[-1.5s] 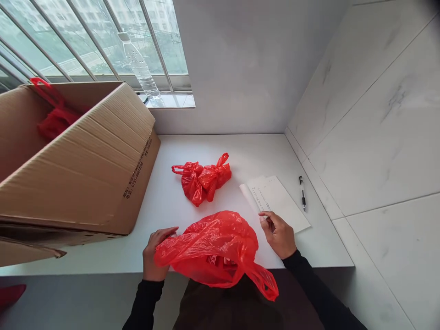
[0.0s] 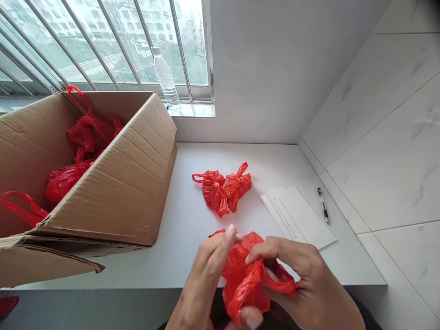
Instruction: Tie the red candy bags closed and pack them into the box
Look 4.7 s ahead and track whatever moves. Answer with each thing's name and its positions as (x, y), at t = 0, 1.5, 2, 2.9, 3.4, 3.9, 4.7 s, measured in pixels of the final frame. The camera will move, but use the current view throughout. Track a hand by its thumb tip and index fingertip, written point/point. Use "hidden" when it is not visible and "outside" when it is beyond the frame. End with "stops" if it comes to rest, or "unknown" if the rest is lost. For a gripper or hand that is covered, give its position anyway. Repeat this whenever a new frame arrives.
red plastic candy bag: (245, 275) (223, 271) (223, 270) (227, 269) (235, 270) stops
left hand: (255, 304)/(239, 236) (271, 294)/(263, 287) (252, 294)/(247, 307) (232, 248)/(238, 256) (229, 261)/(237, 242) (224, 258)/(233, 246) (223, 255)/(230, 246)
right hand: (252, 271)/(247, 275) (241, 298)/(228, 266) (241, 289)/(240, 287) (257, 299)/(256, 287) (245, 246)/(235, 235) (239, 248)/(239, 250) (234, 260)/(231, 256)

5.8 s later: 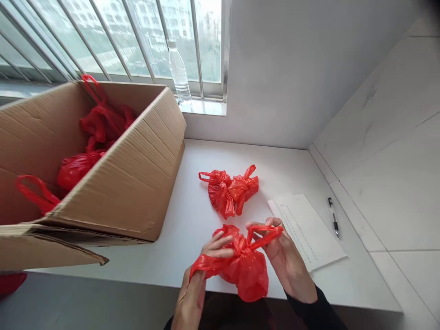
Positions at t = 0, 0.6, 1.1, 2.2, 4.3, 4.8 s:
red plastic candy bag: (241, 263) (217, 271) (216, 256) (219, 268) (51, 132) (79, 146)
left hand: (202, 262)/(222, 264) (168, 263)/(187, 258) (211, 269)/(208, 241) (190, 248)/(198, 254) outside (37, 97)/(36, 101)
right hand: (278, 228)/(268, 231) (256, 234)/(252, 257) (217, 274)/(213, 246) (252, 253)/(241, 253) unknown

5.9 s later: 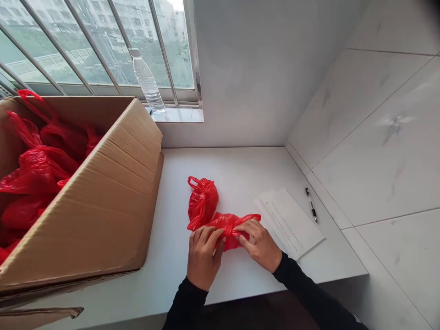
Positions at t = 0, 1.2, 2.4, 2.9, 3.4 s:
red plastic candy bag: (229, 229) (233, 261) hidden (234, 289) (234, 284)
left hand: (221, 238)/(222, 231) (207, 274)/(206, 269) unknown
right hand: (242, 234)/(235, 232) (290, 272)/(283, 270) unknown

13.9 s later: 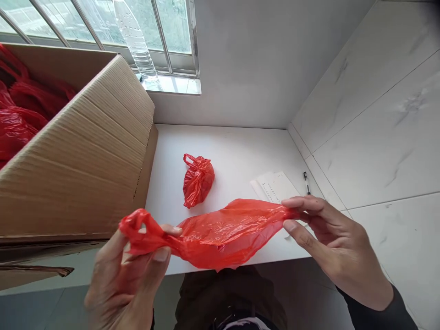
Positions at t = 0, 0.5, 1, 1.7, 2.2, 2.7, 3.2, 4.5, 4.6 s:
red plastic candy bag: (223, 236) (212, 245) (216, 246) (212, 246) (214, 253) (215, 250) stops
left hand: (168, 249)/(138, 218) (234, 270)/(223, 225) (204, 228)/(219, 227) (211, 232)/(218, 246) (213, 241)/(216, 234) (208, 247)/(212, 240) (205, 247)/(210, 247) (203, 244)/(205, 239) (200, 244)/(203, 240)
right hand: (288, 226)/(285, 209) (239, 260)/(225, 262) (237, 243)/(231, 248) (227, 246)/(218, 230) (222, 231)/(210, 230) (226, 226)/(225, 230) (230, 226)/(228, 223) (231, 234)/(224, 225) (235, 231)/(230, 220)

